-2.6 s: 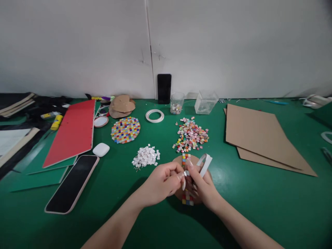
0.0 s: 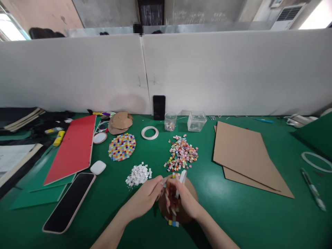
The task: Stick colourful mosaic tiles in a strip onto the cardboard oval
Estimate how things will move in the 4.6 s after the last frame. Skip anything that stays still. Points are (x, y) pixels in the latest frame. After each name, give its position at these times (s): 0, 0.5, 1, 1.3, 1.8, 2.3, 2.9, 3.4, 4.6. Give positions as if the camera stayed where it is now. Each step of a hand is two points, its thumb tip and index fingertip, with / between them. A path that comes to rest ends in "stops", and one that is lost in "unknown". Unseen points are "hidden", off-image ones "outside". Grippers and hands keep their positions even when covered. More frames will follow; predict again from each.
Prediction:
white double-sided tape roll: (182, 180) (198, 186) (196, 191) (194, 191) (195, 191) (195, 191) (199, 187) (202, 186) (177, 169)
small mosaic tile: hidden hidden hidden hidden hidden hidden hidden (169, 165) (169, 172)
left hand: (163, 182)/(163, 191) (167, 197)/(163, 212) (169, 205)/(168, 215) (168, 209)/(169, 212) (166, 205)/(165, 213) (168, 206)/(168, 212) (164, 170)/(164, 167) (167, 167)/(167, 169) (171, 169)/(169, 176)
right hand: (175, 177)/(167, 197) (179, 187)/(180, 202) (181, 193)/(181, 202) (181, 194)/(180, 197) (182, 193)/(180, 196) (181, 191)/(180, 196) (186, 189)/(186, 197) (189, 189)/(189, 200) (171, 174)/(173, 180)

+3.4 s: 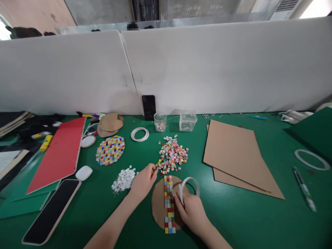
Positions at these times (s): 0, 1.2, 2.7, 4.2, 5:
white double-sided tape roll: (190, 190) (161, 174) (177, 197) (188, 214) (188, 214)
small mosaic tile: (157, 168) (154, 178) (165, 197) hidden hidden
left hand: (155, 171)/(155, 173) (155, 175)/(153, 181) (165, 199)/(162, 213) (167, 205)/(165, 214) (166, 204)/(165, 215)
right hand: (176, 194)/(177, 204) (155, 180)/(157, 186) (166, 194)/(166, 210) (169, 204)/(168, 218) (171, 204)/(168, 219)

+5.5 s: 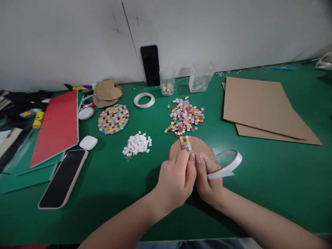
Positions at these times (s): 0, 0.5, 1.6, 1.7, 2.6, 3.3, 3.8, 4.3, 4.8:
left hand: (191, 160)/(189, 171) (191, 157)/(191, 169) (190, 155)/(191, 167) (190, 155)/(191, 167) (188, 151)/(192, 166) (188, 155)/(187, 169) stops

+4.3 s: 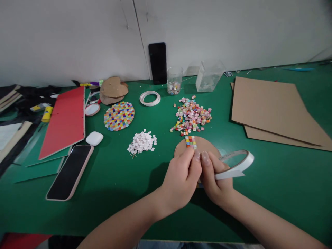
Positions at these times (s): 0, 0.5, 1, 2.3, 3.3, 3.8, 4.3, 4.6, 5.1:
white double-sided tape roll: (235, 163) (236, 164) (237, 164) (236, 164) (236, 164) (237, 164) (238, 165) (239, 165) (242, 172)
small mosaic tile: hidden hidden hidden (203, 158) (203, 163) (203, 165) (202, 164) hidden hidden

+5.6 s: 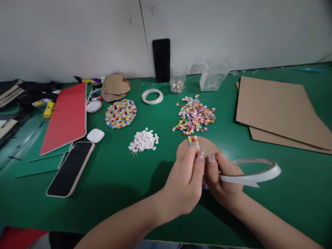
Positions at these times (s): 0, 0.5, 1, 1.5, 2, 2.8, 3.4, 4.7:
white double-sided tape roll: (251, 171) (245, 168) (245, 165) (244, 163) (241, 163) (239, 159) (239, 161) (249, 162)

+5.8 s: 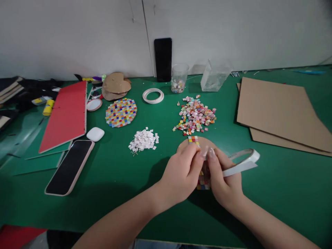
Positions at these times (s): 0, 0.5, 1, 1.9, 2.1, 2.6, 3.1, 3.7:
white double-sided tape roll: (241, 162) (245, 165) (246, 166) (245, 174) (247, 176) (245, 170) (242, 164) (240, 160)
left hand: (202, 152)/(200, 164) (201, 152)/(203, 163) (202, 151)/(203, 163) (196, 155)/(196, 165) (196, 155)/(195, 166) (198, 151)/(198, 165) (200, 147)/(204, 163) (193, 142)/(193, 156)
right hand: (206, 154)/(207, 168) (205, 156)/(209, 170) (204, 155)/(208, 170) (201, 158)/(202, 171) (202, 159)/(203, 173) (203, 159)/(204, 172) (204, 155)/(208, 171) (205, 153)/(202, 164)

